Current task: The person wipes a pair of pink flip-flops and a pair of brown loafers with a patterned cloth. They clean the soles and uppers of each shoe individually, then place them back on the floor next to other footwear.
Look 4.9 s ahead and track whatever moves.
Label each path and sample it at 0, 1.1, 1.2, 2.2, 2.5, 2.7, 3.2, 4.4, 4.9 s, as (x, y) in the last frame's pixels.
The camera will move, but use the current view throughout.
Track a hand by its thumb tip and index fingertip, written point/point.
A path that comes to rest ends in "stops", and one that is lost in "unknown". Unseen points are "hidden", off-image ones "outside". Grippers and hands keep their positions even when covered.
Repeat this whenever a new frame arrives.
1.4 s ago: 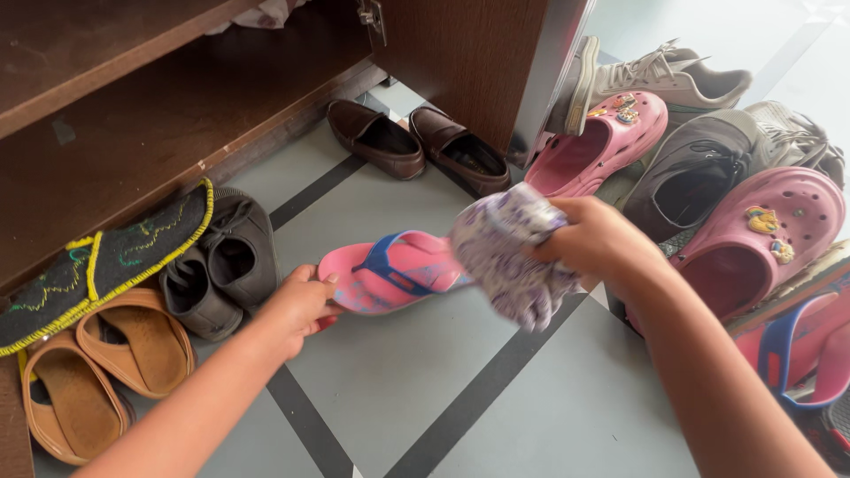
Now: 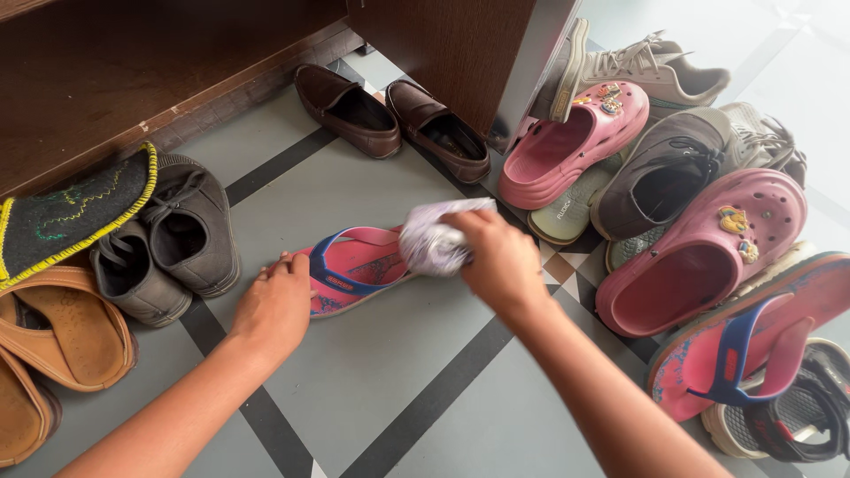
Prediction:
pink flip-flop with blue strap: (356, 266) (349, 251) (341, 257) (323, 263) (314, 304) (305, 291) (320, 281) (292, 290) (317, 285)
white and purple patterned cloth: (438, 236) (446, 211) (416, 227) (417, 239) (377, 279) (398, 247) (425, 229) (356, 258) (376, 251)
left hand: (304, 289)/(292, 265) (314, 288)/(283, 273) (314, 288)/(282, 273) (340, 266)/(351, 257) (332, 290)/(360, 288) (296, 288)/(333, 303) (319, 301)/(341, 316) (316, 296)/(336, 305) (329, 296)/(342, 307)
right hand: (467, 259)/(443, 219) (473, 253)/(444, 213) (449, 256)/(416, 228) (421, 290)/(439, 231) (411, 320)/(379, 273) (431, 289)/(400, 233) (452, 268)/(419, 223) (408, 298)/(365, 255) (416, 300)/(375, 249)

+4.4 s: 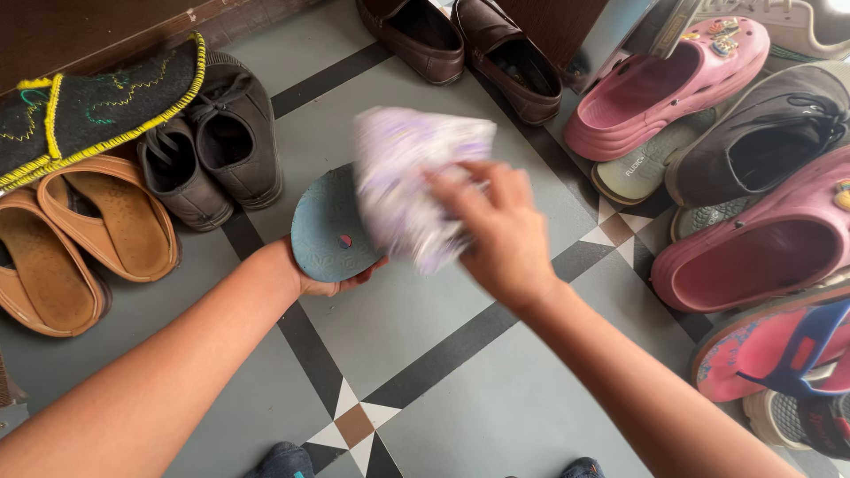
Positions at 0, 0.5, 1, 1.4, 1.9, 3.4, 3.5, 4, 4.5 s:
pink flip-flop with blue strap: (339, 212) (364, 211) (332, 236) (351, 228) (369, 227) (375, 207) (378, 209) (360, 207) (367, 213)
white and purple patterned cloth: (414, 181) (433, 179) (395, 240) (423, 188) (459, 190) (467, 156) (443, 141) (427, 161) (432, 161)
left hand: (362, 222)/(380, 234) (374, 223)/(387, 237) (409, 251)/(430, 209) (377, 231)/(402, 234) (379, 238)/(401, 237) (348, 264)/(318, 183) (351, 263)/(320, 181) (350, 266)/(320, 187) (349, 234)/(320, 164)
right hand: (463, 232)/(426, 177) (468, 236)/(432, 176) (438, 276)/(400, 244) (458, 240)/(431, 192) (476, 238)/(464, 189) (498, 166)/(477, 128) (490, 166)/(456, 121) (482, 180)/(435, 145) (469, 210)/(454, 134)

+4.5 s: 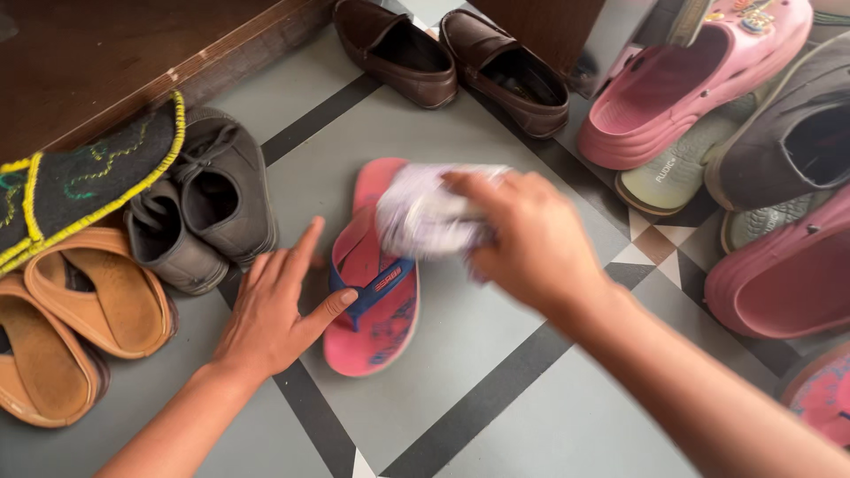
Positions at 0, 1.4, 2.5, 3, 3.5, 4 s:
pink flip-flop with blue strap: (372, 268) (379, 267) (396, 264) (386, 253) (392, 302) (390, 198)
white and purple patterned cloth: (432, 212) (498, 261) (467, 255) (429, 268) (414, 248) (404, 269)
left hand: (354, 295)/(318, 222) (374, 287)/(372, 266) (383, 290)/(352, 292) (372, 289)/(359, 299) (370, 289)/(361, 297) (367, 294)/(360, 298)
right hand: (480, 261)/(453, 182) (529, 274)/(510, 230) (512, 275)/(481, 219) (482, 297)/(458, 243) (464, 303)/(433, 234) (459, 309)/(409, 264)

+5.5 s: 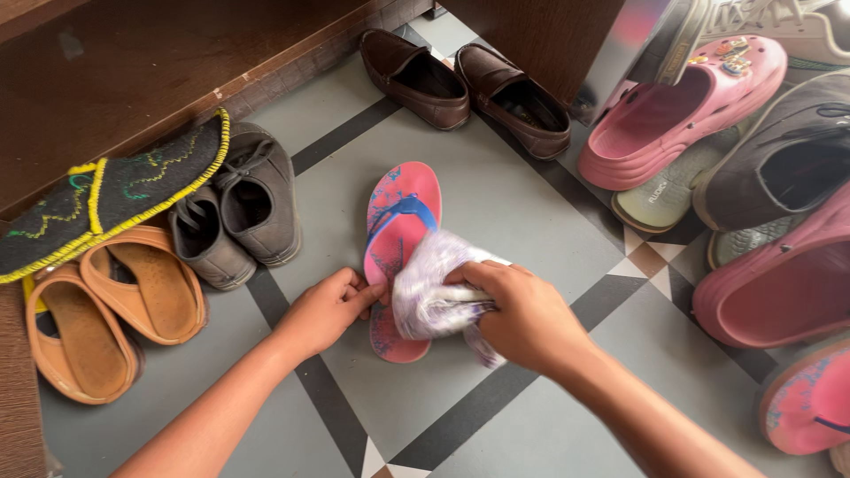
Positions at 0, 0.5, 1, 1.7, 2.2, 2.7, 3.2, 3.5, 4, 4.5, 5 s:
pink flip-flop with blue strap: (397, 255) (397, 257) (404, 262) (424, 274) (415, 279) (405, 283) (418, 283) (439, 299) (474, 326) (421, 302) (436, 294)
white and purple patterned cloth: (438, 289) (434, 312) (466, 335) (506, 223) (416, 266) (476, 238) (491, 256) (412, 290) (414, 293) (482, 276) (489, 252)
left hand: (380, 287)/(367, 301) (379, 287)/(370, 300) (379, 287)/(362, 253) (396, 339)/(363, 262) (377, 288)/(374, 263) (365, 308)/(377, 269) (357, 310)/(376, 272) (350, 308)/(356, 290) (346, 299)/(356, 268) (336, 301)/(359, 264) (341, 302)/(364, 261)
right hand: (492, 305)/(452, 270) (478, 320)/(442, 277) (500, 317)/(460, 289) (561, 248)/(534, 200) (481, 306)/(422, 273) (515, 287)/(470, 217) (542, 283)/(483, 224) (458, 304)/(416, 268) (470, 303)/(422, 261) (524, 299)/(483, 251) (532, 277)/(500, 221)

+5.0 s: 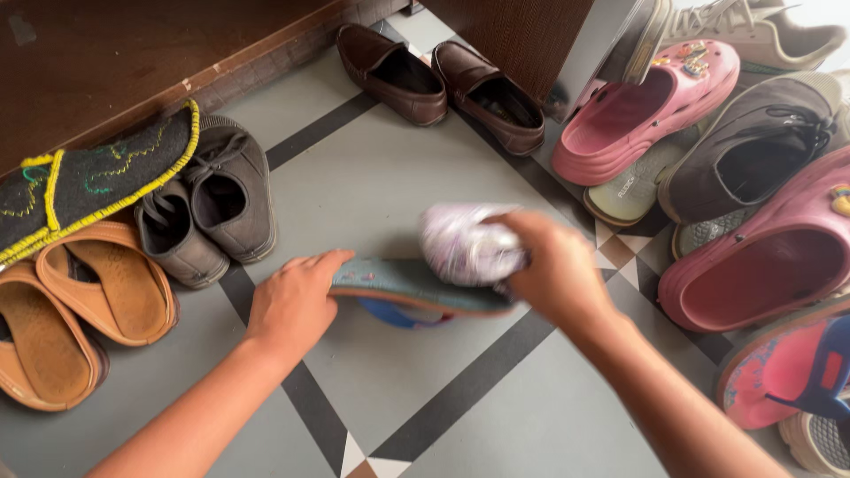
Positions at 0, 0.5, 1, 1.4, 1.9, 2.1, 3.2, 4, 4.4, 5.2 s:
pink flip-flop with blue strap: (418, 287) (428, 276) (424, 275) (426, 277) (422, 279) (384, 278) (380, 250) (326, 159) (315, 139) (321, 149)
white and purple patterned cloth: (470, 244) (504, 227) (511, 206) (498, 226) (490, 222) (444, 251) (549, 119) (521, 189) (525, 196) (825, 236)
left hand: (323, 296)/(346, 255) (321, 292)/(346, 254) (326, 292)/(348, 255) (327, 297)/(346, 257) (323, 296)/(344, 254) (326, 293)/(344, 258) (307, 281)/(306, 242) (346, 182)/(358, 188) (349, 196)/(343, 196) (445, 194)/(435, 155)
right hand: (511, 268)/(481, 213) (532, 256)/(515, 204) (554, 235)/(533, 186) (539, 242)/(513, 198) (524, 239)/(503, 200) (492, 259)/(453, 230) (569, 145)/(573, 101) (530, 206)/(536, 171) (537, 214)/(548, 167) (808, 264)/outside

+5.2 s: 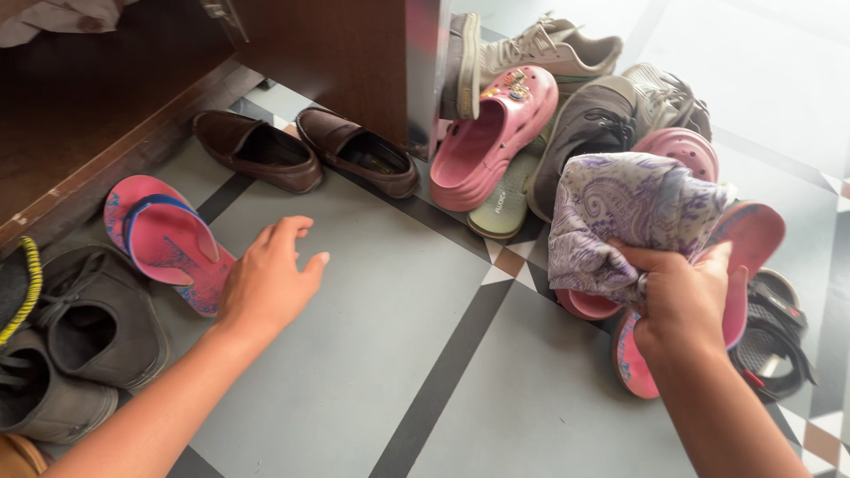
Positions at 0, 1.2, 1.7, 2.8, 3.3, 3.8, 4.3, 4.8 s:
pink flip-flop with blue strap: (733, 285) (728, 262) (506, 318) (344, 360) (334, 364) (322, 365) (336, 346) (350, 329)
white and purple patterned cloth: (627, 219) (622, 286) (530, 219) (378, 318) (365, 293) (364, 287) (389, 269) (399, 240)
left hand: (321, 258)/(302, 223) (502, 297)/(506, 269) (446, 332)/(473, 263) (320, 354)/(321, 339) (319, 354)/(321, 339) (305, 352)/(308, 337) stops
right hand: (619, 246)/(707, 210) (656, 310)/(641, 293) (567, 231)/(538, 218) (409, 319)/(400, 284) (398, 299)/(391, 257) (386, 298)/(379, 266) (409, 282)/(409, 251) (417, 256)/(419, 217)

